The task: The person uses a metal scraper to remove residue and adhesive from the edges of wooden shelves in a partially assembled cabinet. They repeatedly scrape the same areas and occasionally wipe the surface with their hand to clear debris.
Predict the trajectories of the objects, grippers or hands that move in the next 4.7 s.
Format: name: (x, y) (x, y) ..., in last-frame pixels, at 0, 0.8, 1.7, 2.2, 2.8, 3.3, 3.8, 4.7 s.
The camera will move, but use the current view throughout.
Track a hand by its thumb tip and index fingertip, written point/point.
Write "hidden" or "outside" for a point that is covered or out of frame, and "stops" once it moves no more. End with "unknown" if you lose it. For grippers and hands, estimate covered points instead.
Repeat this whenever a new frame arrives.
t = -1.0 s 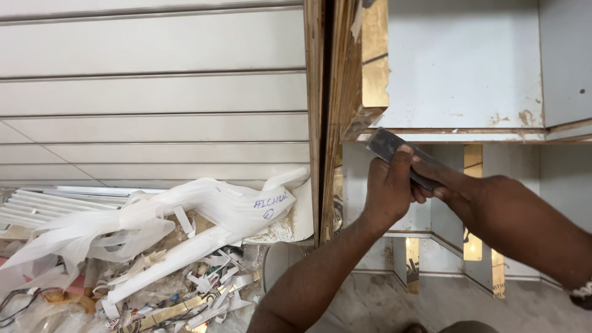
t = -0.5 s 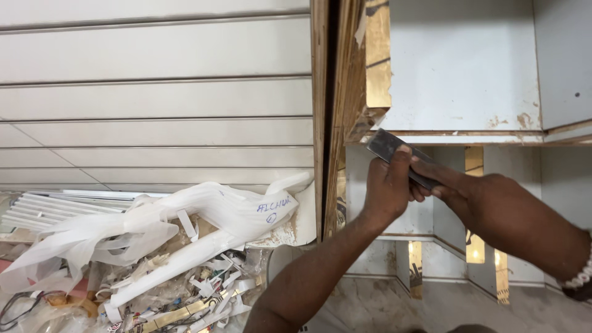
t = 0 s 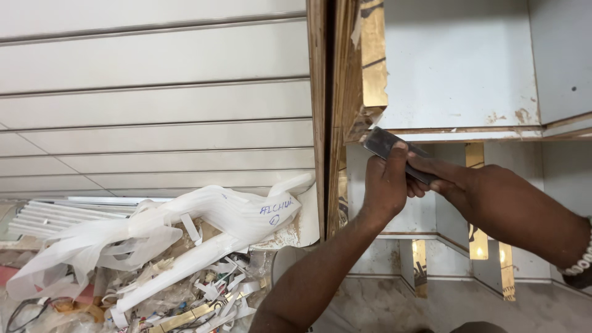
flat metal scraper: (400, 155) (397, 156) (388, 250) (344, 306) (335, 307) (404, 305) (478, 285) (402, 155)
left hand: (402, 145)/(424, 174) (398, 144)/(422, 170) (382, 237)/(385, 247) (347, 306)/(340, 308) (338, 305)/(323, 310) (415, 310)/(396, 310) (422, 191)/(417, 133) (408, 143)/(428, 161)
right hand: (438, 197)/(421, 161) (436, 195)/(419, 163) (430, 222)/(428, 184) (357, 147)/(365, 141) (356, 183)/(362, 182) (401, 328)/(393, 315) (465, 305)/(450, 300) (452, 196)/(429, 154)

